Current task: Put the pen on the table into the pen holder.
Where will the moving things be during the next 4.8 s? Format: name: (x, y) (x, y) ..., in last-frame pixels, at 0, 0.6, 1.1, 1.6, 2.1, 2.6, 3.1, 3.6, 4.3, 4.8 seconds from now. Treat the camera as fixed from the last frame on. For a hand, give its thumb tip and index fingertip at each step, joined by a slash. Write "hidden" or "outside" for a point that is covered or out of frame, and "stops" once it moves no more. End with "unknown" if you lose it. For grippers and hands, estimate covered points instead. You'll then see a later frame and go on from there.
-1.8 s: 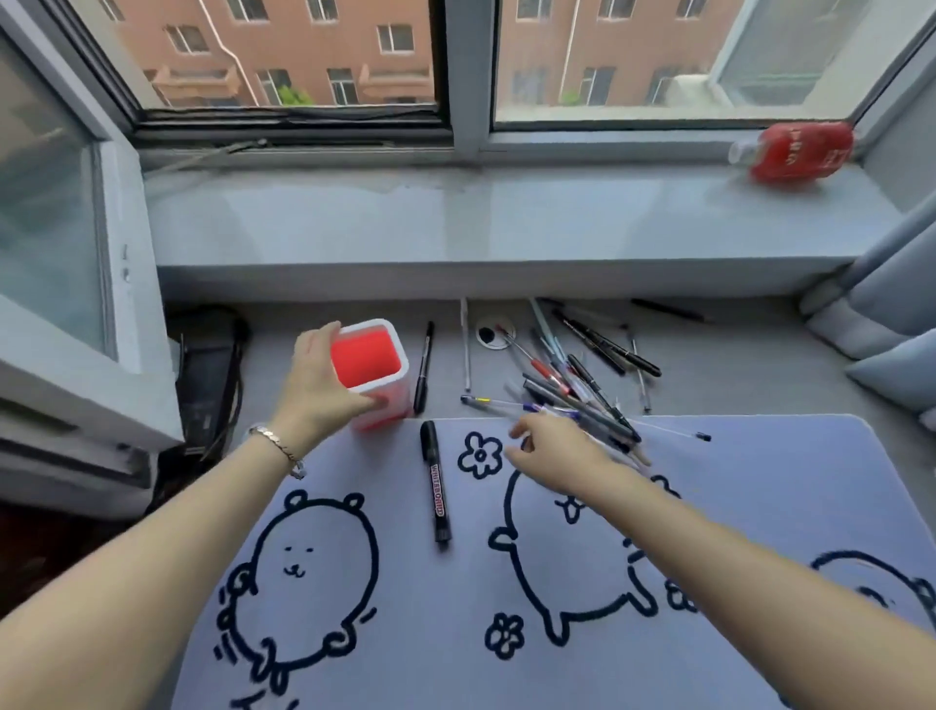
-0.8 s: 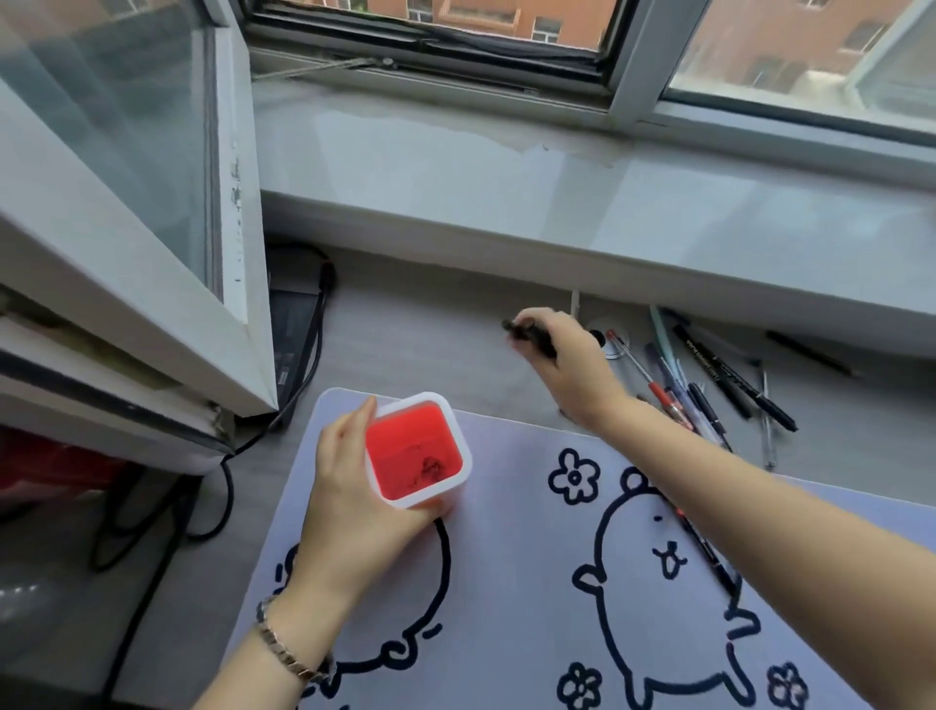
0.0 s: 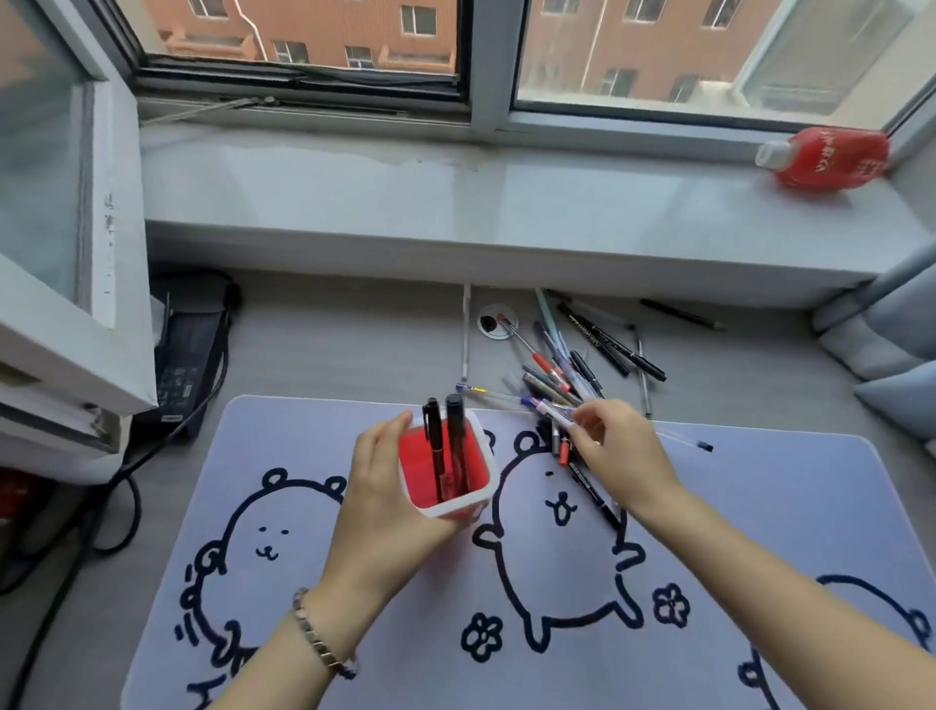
white and red pen holder: (445, 467) (431, 467) (492, 467) (552, 498) (609, 453) (686, 413) (694, 437) (634, 488) (629, 517) (618, 526)
thick black marker: (456, 439) (434, 444) (503, 439) (573, 459) (621, 413) (713, 382) (722, 406) (663, 452) (643, 493) (690, 476)
slim black capped pen: (434, 444) (419, 449) (485, 442) (554, 463) (597, 414) (688, 381) (697, 401) (639, 446) hidden hidden
clear pen with blue cap: (505, 397) (488, 381) (598, 440) (589, 519) (629, 479) (703, 436) (712, 465) (648, 516) (593, 560) (667, 542)
white pen with pink clicker: (557, 417) (527, 381) (667, 422) (608, 457) (631, 443) (720, 427) (725, 447) (660, 483) (612, 560) (612, 502)
slim white pen: (467, 331) (467, 331) (467, 331) (467, 331) (467, 331) (469, 304) (508, 358) (492, 313) (567, 494) (626, 489)
dark pen with frosted cap: hidden hidden hidden hidden hidden (570, 361) (582, 416) (798, 324) (902, 492) (820, 449)
left hand: (475, 513)/(419, 408) (452, 515)/(404, 414) (517, 512)/(467, 405) (587, 556)/(530, 432) (617, 516)/(602, 384) (468, 338)/(455, 331) (528, 390)/(519, 400) (544, 324)/(560, 322) (616, 459)/(636, 405) (660, 532)/(652, 438)
right hand: (577, 426)/(570, 420) (531, 387)/(541, 383) (638, 439)/(663, 447) (619, 426)/(638, 375) (597, 521)/(620, 386) (661, 473)/(707, 368) (667, 502)/(730, 393) (618, 547)/(632, 448) (592, 588)/(636, 468) (584, 574)/(622, 466)

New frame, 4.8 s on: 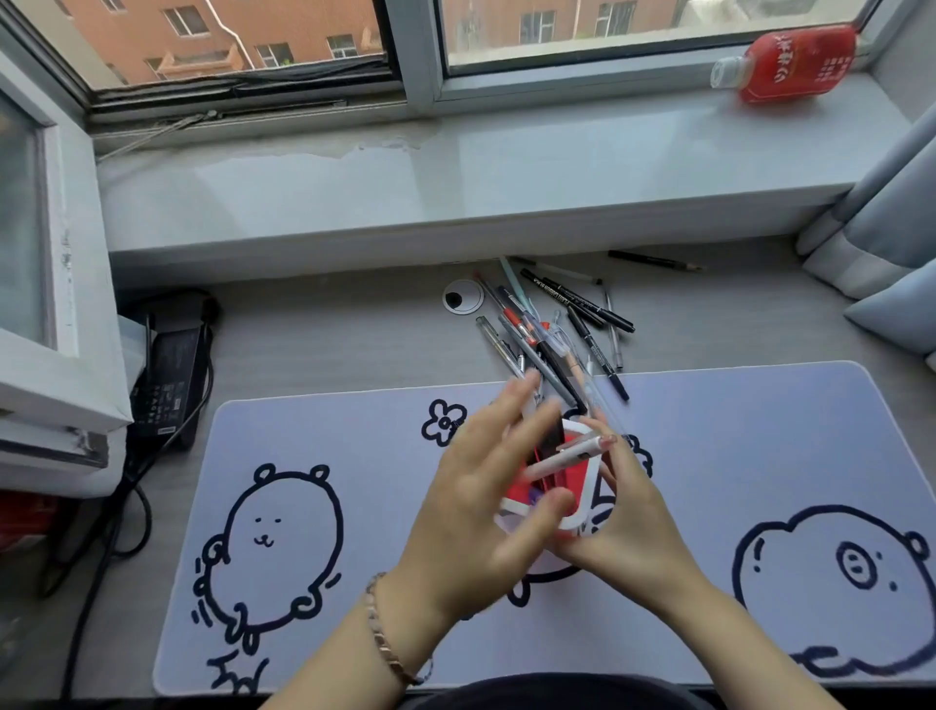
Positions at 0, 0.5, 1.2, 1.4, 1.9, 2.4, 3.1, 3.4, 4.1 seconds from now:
white and red pen holder: (556, 480) (661, 446) (639, 442) (630, 446) (584, 455) (644, 439) (644, 406) (630, 416) (583, 461)
thick black marker: (625, 424) (672, 403) (646, 402) (636, 406) (588, 414) (652, 390) (647, 363) (634, 374) (586, 411)
slim black capped pen: hidden (643, 399) (618, 398) (608, 403) (560, 413) (623, 390) (622, 361) (609, 374) hidden
clear pen with blue cap: (599, 491) (670, 468) (645, 468) (636, 473) (617, 482) (683, 435) (677, 401) (667, 413) (621, 450)
white pen with pink clicker: (565, 458) (681, 423) (649, 423) (639, 428) (608, 453) (659, 418) (654, 389) (644, 399) (596, 439)
slim white pen: (555, 443) (613, 433) (595, 432) (585, 438) (532, 460) (592, 434) (591, 400) (577, 418) (530, 469)
dark pen with frosted cap: (618, 382) (656, 368) (650, 343) (633, 349) (585, 365) hidden hidden hidden hidden
thin black marker: hidden (500, 481) (486, 330) (463, 338) (515, 407) (599, 420) (596, 396) (587, 405) (538, 442)
clear gray pen: (500, 348) (500, 348) (499, 321) (480, 319) (535, 369) hidden hidden hidden hidden
clear pen with red cap: (501, 308) (501, 308) (501, 308) (501, 308) (501, 308) (501, 308) (477, 278) (473, 306) (454, 359)
slim gray pen: hidden hidden (554, 342) (554, 342) (554, 342) (554, 342) (510, 370) (439, 443) (492, 425)
left hand: (569, 481)/(558, 391) (489, 422)/(456, 400) (503, 352)/(492, 349) (473, 322)/(482, 309) (534, 398)/(509, 321) (547, 336)/(543, 302) (479, 281)/(485, 286) (492, 327)/(502, 295) (398, 292)/(401, 285)
right hand: (528, 529)/(555, 423) (635, 498)/(680, 406) (614, 499)/(666, 405) (610, 501)/(653, 404) (572, 518)/(599, 405) (614, 486)/(660, 391) (618, 452)/(656, 359) (609, 472)/(642, 372) (574, 513)/(597, 408)

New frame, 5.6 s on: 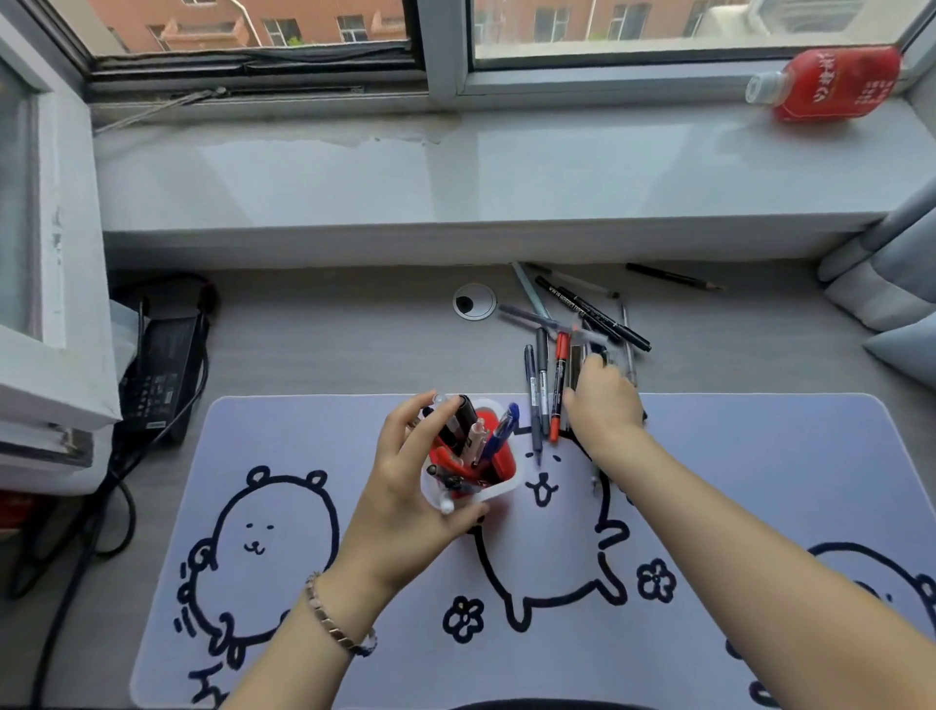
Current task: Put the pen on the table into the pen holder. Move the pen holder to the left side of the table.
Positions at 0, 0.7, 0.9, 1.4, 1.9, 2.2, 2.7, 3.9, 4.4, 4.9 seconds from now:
white and red pen holder: (474, 457) (497, 456) (491, 460) (499, 464) (499, 463) (497, 465) (498, 466) (498, 465) (506, 483) (497, 469)
clear pen with blue cap: (499, 435) (514, 434) (519, 433) (530, 432) stops
white pen with pink clicker: (475, 439) (500, 443) (498, 442) (493, 439) (492, 438) (492, 440) (493, 440) hidden hidden hidden
slim white pen: (445, 501) (455, 500) (458, 499) (465, 499) (464, 498) (464, 498) hidden (465, 497) hidden hidden
translucent peach pen: hidden (578, 393) (515, 425) (506, 405) (506, 405) (506, 405) (507, 406) (503, 407) (506, 404) hidden
black pencil: hidden (617, 360) (535, 438) (603, 569) (589, 507) (624, 397) (678, 391) (620, 494) (672, 431) (555, 476)
white and clear pen: hidden hidden (621, 457) (621, 457) (621, 457) (621, 457) (609, 385) (507, 461) hidden hidden
clear pen: hidden hidden hidden hidden hidden hidden (639, 375) (574, 498) (611, 422) hidden
left hand: (483, 499)/(471, 399) (508, 498)/(488, 394) (512, 500)/(473, 388) (509, 497)/(477, 388) (512, 498)/(476, 384) (514, 498)/(474, 385) (521, 500)/(479, 388) (517, 500)/(475, 385) (540, 450)/(518, 328) (526, 481)/(511, 422)
right hand: (576, 386)/(592, 372) (536, 409)/(549, 405) (499, 442)/(515, 418) (587, 416)/(575, 389) (585, 506)/(575, 490) (602, 415)/(623, 406) (595, 361)/(601, 373) (587, 524)/(602, 496) (609, 408)/(640, 347) (516, 460)/(503, 413)

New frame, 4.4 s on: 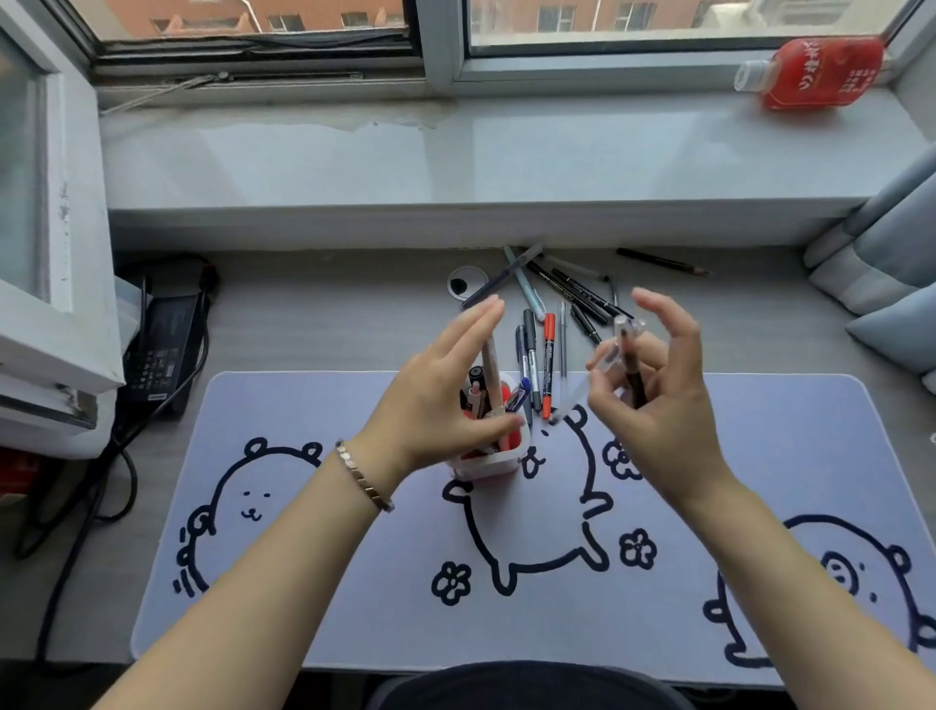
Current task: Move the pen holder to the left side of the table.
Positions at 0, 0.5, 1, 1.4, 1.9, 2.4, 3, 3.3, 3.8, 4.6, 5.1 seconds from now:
white and red pen holder: (490, 444) (483, 432) (486, 429) (484, 429) (486, 422) stops
black pencil: (632, 369) (529, 420) (638, 390) (555, 392) (485, 424) (479, 428) hidden hidden hidden hidden hidden
red marker: (548, 366) (548, 366) (548, 366) (548, 366) (548, 366) (551, 354) (539, 362) (525, 387) (507, 416) (516, 407) (514, 411)
thin clear gray pen: (563, 340) (563, 340) (563, 340) (563, 340) (563, 340) (568, 311) (539, 340) (516, 363) hidden hidden hidden
gel pen with black cap: (531, 354) (531, 354) (531, 354) (531, 354) (531, 354) (531, 354) (531, 354) (531, 354) (531, 354) (531, 339) (604, 322)
black capped pen: (589, 328) (589, 328) (589, 328) (589, 328) (589, 328) (589, 328) (589, 328) (589, 328) (589, 328) (543, 337) (629, 321)
left hand: (524, 413)/(503, 296) (510, 445)/(497, 389) (500, 422)/(493, 363) (499, 437)/(487, 370) (510, 463)/(473, 351) (501, 470)/(466, 364) (508, 473)/(478, 364) (510, 472)/(478, 365) (514, 466)/(484, 371) (504, 472)/(484, 362) (501, 472)/(483, 368)
right hand: (588, 370)/(613, 306) (499, 419)/(488, 377) (647, 346)/(648, 320) (541, 369)/(605, 306) (560, 384)/(551, 359) (548, 350)/(557, 350) (509, 380)/(500, 373) (508, 352)/(519, 301) (459, 423)/(484, 340) (528, 350)/(554, 344) (620, 304)/(633, 298)

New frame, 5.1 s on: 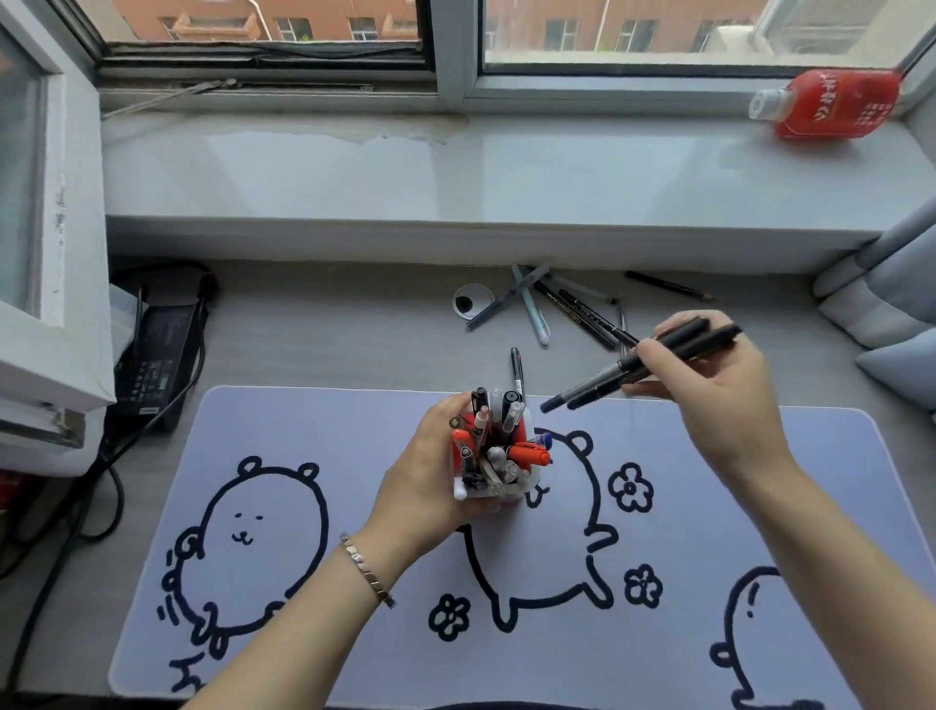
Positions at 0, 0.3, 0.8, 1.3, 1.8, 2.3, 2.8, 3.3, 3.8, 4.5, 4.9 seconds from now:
white and red pen holder: (494, 455) (496, 457) (488, 459) (491, 462) (494, 452) (682, 403) (649, 395) (630, 400) (572, 464) (586, 479) (589, 468)
thick black marker: hidden hidden hidden hidden (522, 412) (733, 368) (693, 360) (666, 368) (613, 413) (620, 436) (629, 425)
clear pen with blue cap: hidden hidden hidden hidden (543, 467) (731, 437) (693, 422) (668, 432) (615, 489) (621, 524) (624, 503)
red marker: (528, 455) (528, 456) (529, 448) (529, 441) (530, 434) (747, 366) (717, 339) (689, 348) (625, 431) (639, 474) (647, 460)
gel pen with black cap: (626, 365) (545, 414) (493, 442) hidden hidden hidden hidden hidden hidden hidden hidden
black capped pen: (654, 366) (567, 418) (531, 434) (498, 448) hidden hidden hidden hidden hidden hidden hidden
dark gray gel pen: (516, 373) (516, 373) (516, 373) (516, 373) (516, 373) (516, 373) (504, 346) (492, 319) (509, 386) (523, 445) (521, 420)
dark blue pen with frosted cap: (507, 296) (507, 296) (507, 296) (507, 296) (507, 296) (507, 296) (532, 276) (481, 285) (496, 361) hidden hidden
left hand: (506, 507)/(493, 399) (508, 510)/(490, 397) (512, 511)/(485, 391) (508, 506)/(476, 390) (525, 505)/(486, 387) (532, 379)/(494, 339) (519, 280)/(505, 268) (494, 290)/(505, 274) (532, 371)/(536, 359) (563, 435)/(572, 382) (551, 397)/(525, 320)
right hand: (638, 340)/(653, 335) (544, 396)/(550, 389) (510, 421)/(500, 407) (527, 435)/(510, 406) (515, 522)/(544, 375) (645, 459)/(699, 353) (619, 446)/(671, 346) (600, 456)/(658, 355) (545, 520)/(605, 408) (558, 541)/(601, 422) (558, 531)/(617, 412)

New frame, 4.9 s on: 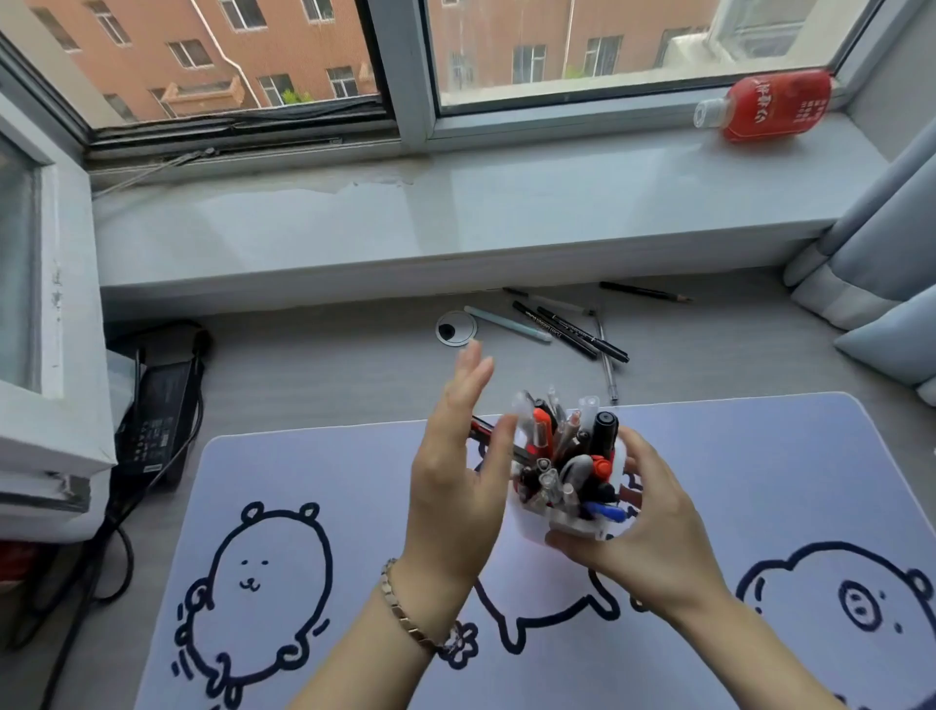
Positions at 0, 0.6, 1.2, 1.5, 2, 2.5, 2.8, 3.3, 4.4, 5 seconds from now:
white and red pen holder: (569, 480) (603, 430) (637, 399) (629, 419) (571, 465) (554, 484) (544, 496) (535, 489) (491, 445) (490, 444)
thick black marker: (603, 433) (626, 395) (670, 361) (664, 376) (593, 411) (593, 424) (580, 431) (575, 435) (515, 408) (512, 407)
clear pen with blue cap: (605, 511) (628, 460) (669, 419) (666, 440) (607, 486) (603, 497) (593, 505) (594, 497) (538, 453) (534, 451)
red marker: (600, 468) (614, 406) (655, 376) (650, 391) (581, 431) (583, 449) (574, 456) (566, 465) (512, 436) (510, 435)
pale teal pen: (507, 325) (507, 325) (543, 338) (477, 336) (348, 443) (387, 415) (412, 397) (496, 424) hidden hidden
black pen with gold lettering: (556, 331) (556, 331) (570, 338) (532, 359) (474, 431) (512, 414) (502, 440) hidden hidden hidden
black marker with white lettering: (584, 334) (584, 334) (584, 334) (584, 334) (584, 334) (584, 334) (584, 334) (584, 334) (598, 300) (665, 349)
left hand: (515, 416)/(483, 346) (577, 381)/(587, 342) (527, 340)/(515, 348) (487, 339)/(486, 346) (442, 420)/(448, 420) (482, 371)/(508, 377) (337, 309)/(385, 339) (514, 442)/(508, 369) (507, 486)/(468, 402) (508, 484)/(464, 399)
right hand: (546, 545)/(589, 422) (579, 485)/(629, 393) (614, 446)/(662, 363) (612, 477)/(654, 379) (558, 523)/(595, 416) (541, 543)/(584, 417) (534, 552)/(574, 444) (528, 556)/(561, 427) (611, 312)/(613, 298) (643, 315)/(639, 313)

